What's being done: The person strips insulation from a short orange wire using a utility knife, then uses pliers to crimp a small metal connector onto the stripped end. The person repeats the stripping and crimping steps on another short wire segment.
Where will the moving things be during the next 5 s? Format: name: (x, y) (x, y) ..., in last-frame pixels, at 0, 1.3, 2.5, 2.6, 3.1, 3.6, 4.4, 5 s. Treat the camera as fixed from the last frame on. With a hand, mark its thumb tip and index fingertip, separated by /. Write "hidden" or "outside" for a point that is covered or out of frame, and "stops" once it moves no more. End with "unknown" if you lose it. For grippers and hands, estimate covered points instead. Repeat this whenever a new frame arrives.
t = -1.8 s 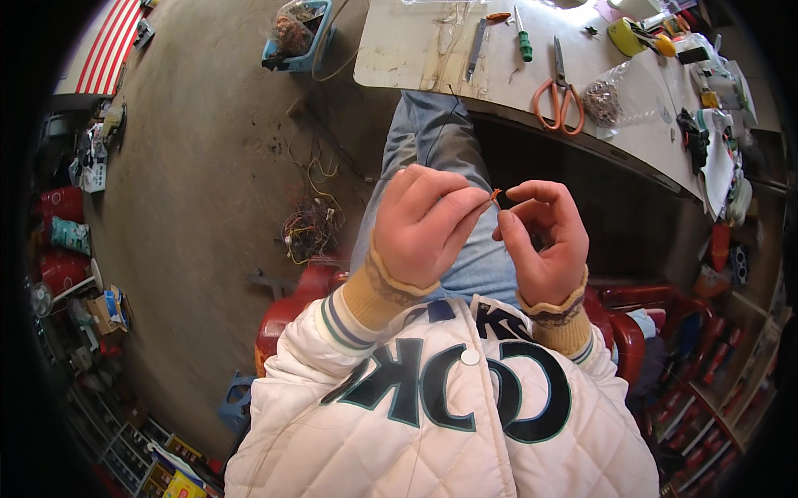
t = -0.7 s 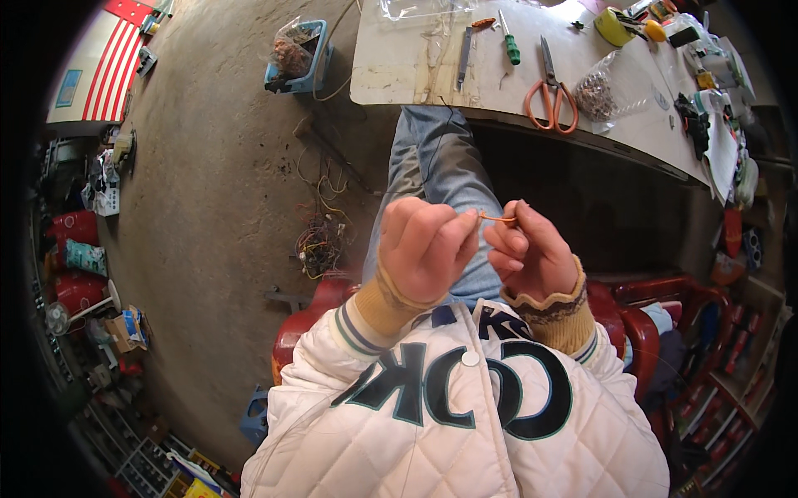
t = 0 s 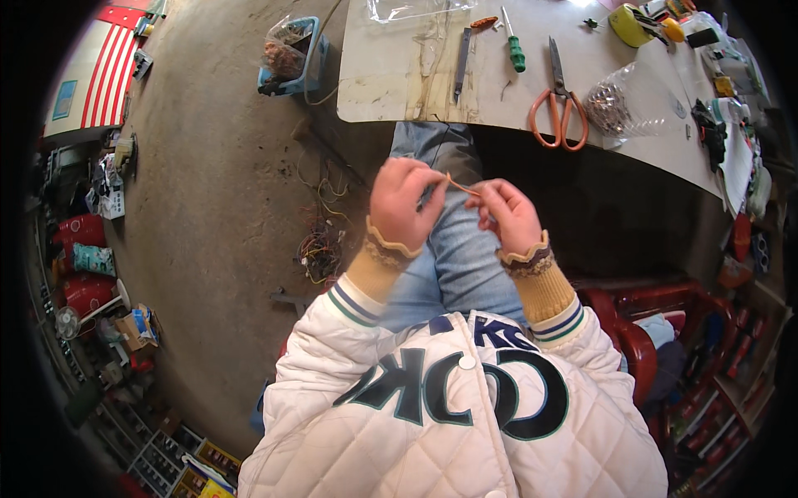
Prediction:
short orange wire: (461, 188) (499, 100) (492, 96) (492, 96) (493, 97) (493, 97) stops
dark slim utility knife: (461, 63) (538, 107) (511, 122) stops
left hand: (439, 184)/(438, 176) (488, 87)/(483, 82) (488, 85)/(479, 83) stops
right hand: (483, 187)/(474, 191) (532, 107)/(527, 86) (500, 107)/(512, 98) (499, 106)/(511, 98) (496, 109)/(506, 102) (498, 110)/(505, 102) (504, 106)/(510, 98) (503, 105)/(508, 99)

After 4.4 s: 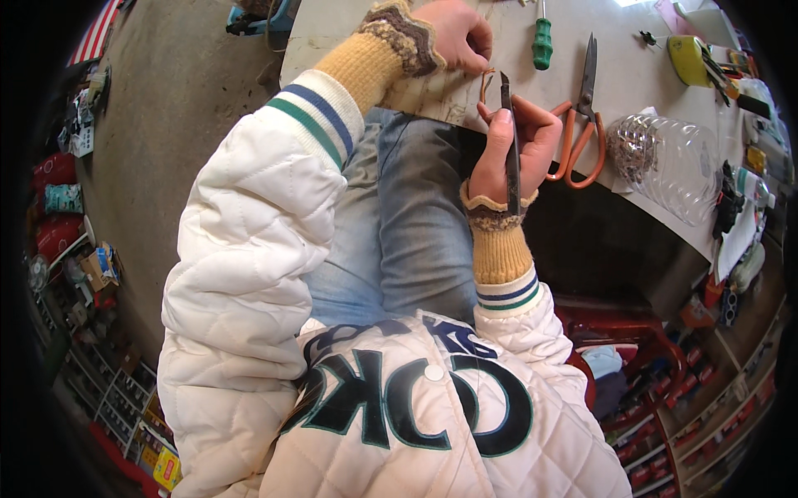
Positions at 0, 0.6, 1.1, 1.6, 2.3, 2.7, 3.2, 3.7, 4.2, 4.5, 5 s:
dark slim utility knife: (511, 144) (512, 142) (505, 137) (503, 137) (501, 136) (497, 136) (505, 137) (509, 138) (502, 136) (497, 135) (506, 135)
right hand: (504, 111)/(515, 100) (503, 109)/(513, 99) (493, 107)/(504, 100) (490, 107)/(503, 100) (492, 107)/(503, 100) (489, 107)/(498, 103) (495, 106)/(503, 102) (502, 106)/(507, 101) (495, 105)/(505, 100) (487, 101)/(500, 98) (494, 105)/(505, 101)

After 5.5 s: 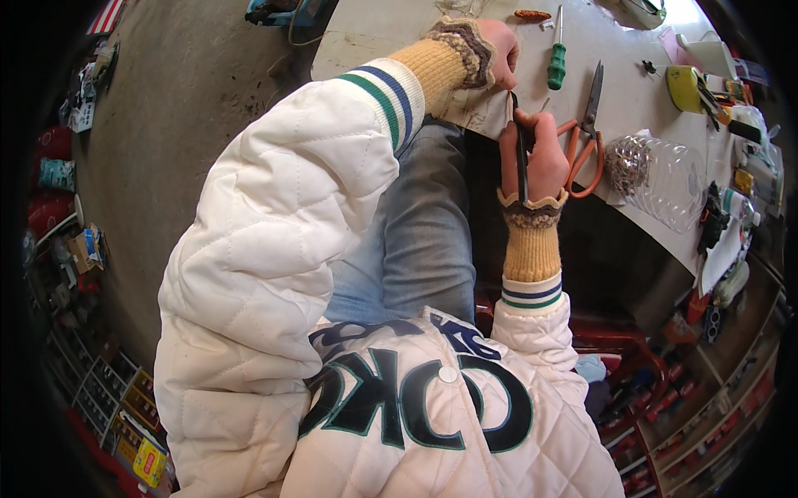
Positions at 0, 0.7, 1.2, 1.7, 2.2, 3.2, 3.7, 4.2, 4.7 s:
right hand: (511, 123)/(521, 119) (509, 121)/(519, 118) (514, 120)/(524, 117) (504, 125)/(515, 122) (503, 129)/(514, 127) (522, 120)/(532, 103) (525, 116)/(531, 109) (522, 115)/(527, 109) (518, 115)/(526, 110)

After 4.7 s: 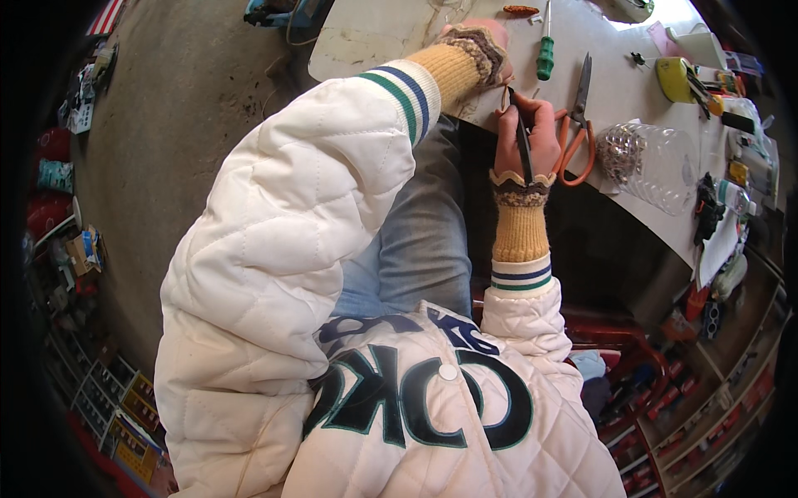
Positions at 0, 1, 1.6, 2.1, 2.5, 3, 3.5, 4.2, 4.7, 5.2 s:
dark slim utility knife: (522, 138) (520, 139) (518, 141) (516, 144) (515, 145) (514, 148) (526, 164) (520, 145) stops
right hand: (509, 106)/(517, 101) (508, 107)/(516, 103) (506, 110)/(514, 107) (506, 112)/(512, 109) (506, 114)/(513, 109) (505, 117)/(512, 111) (515, 133)/(519, 121) (511, 116)/(515, 107) (508, 112)/(514, 106) (502, 113)/(509, 107)

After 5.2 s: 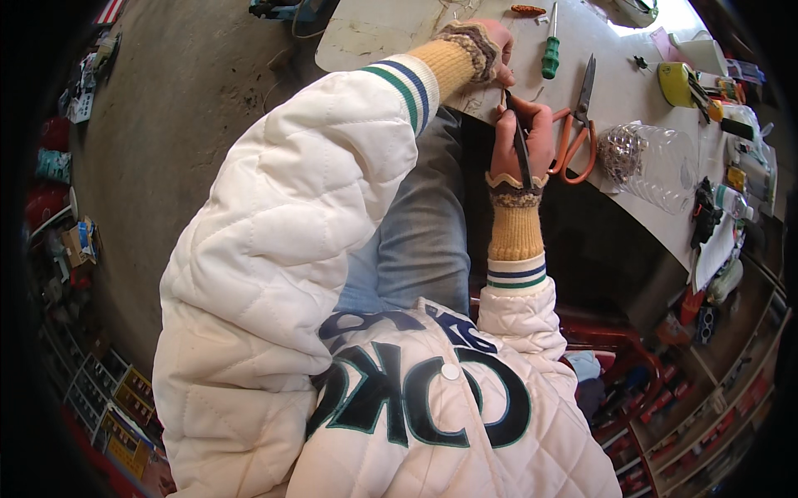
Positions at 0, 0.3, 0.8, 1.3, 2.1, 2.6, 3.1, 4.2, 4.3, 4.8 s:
short orange wire: (503, 97) (502, 95) (500, 93) (501, 94) (500, 94) (495, 90) (507, 94) (484, 400) (437, 410) (403, 436)
dark slim utility knife: (520, 139) (518, 137) (519, 138) (519, 138) (519, 136) (515, 145) (537, 146) (534, 407) (494, 430) (459, 446)
left hand: (507, 85)/(497, 65) (507, 79)/(498, 62) (505, 76)/(501, 62) (505, 77)/(501, 63) (505, 76)/(500, 64) (505, 71)/(499, 56) (513, 74)/(501, 67) (461, 378)/(476, 386) (417, 412)/(418, 422) (380, 423)/(382, 447)
right hand: (506, 110)/(513, 105) (504, 109)/(512, 103) (506, 108)/(513, 102) (507, 107)/(514, 101) (505, 106)/(512, 98) (502, 113)/(506, 107) (528, 110)/(538, 96) (500, 369)/(512, 372) (448, 399)/(462, 400) (430, 434)/(423, 405)

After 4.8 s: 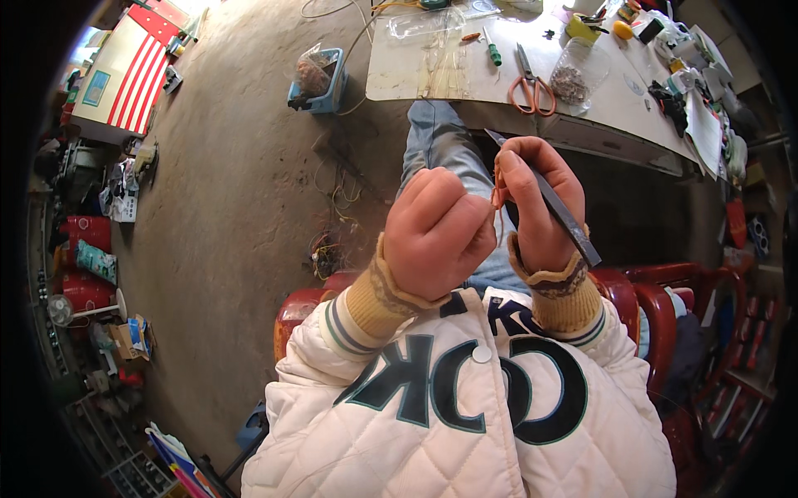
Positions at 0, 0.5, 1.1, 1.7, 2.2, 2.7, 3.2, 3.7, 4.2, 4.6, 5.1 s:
short orange wire: (497, 203) (506, 191) (502, 177) (514, 177) (508, 164) (501, 163) (508, 172) (512, 164) (510, 189) (518, 182) (516, 175)
dark slim utility knife: (546, 197) (554, 192) (554, 187) (563, 171) (564, 182) (558, 174) (566, 176) (558, 175) (552, 176) (561, 181) (553, 177)
left hand: (476, 211)/(484, 208) (491, 193)/(494, 182) (492, 197)/(489, 193) (498, 217)/(495, 205) (497, 180)/(494, 163) (485, 153)/(491, 158) (503, 191)/(494, 144) (493, 181)/(496, 175) (497, 200)/(506, 199) (494, 199)/(506, 187) (498, 204)/(509, 189)
right hand: (505, 154)/(493, 153) (514, 158)/(509, 154) (505, 159)/(507, 165) (525, 139)/(521, 158) (519, 146)/(525, 162) (530, 140)/(524, 154) (536, 137)/(527, 158) (538, 133)/(516, 155) (513, 147)/(507, 168) (527, 139)/(522, 153) (522, 136)/(514, 151)

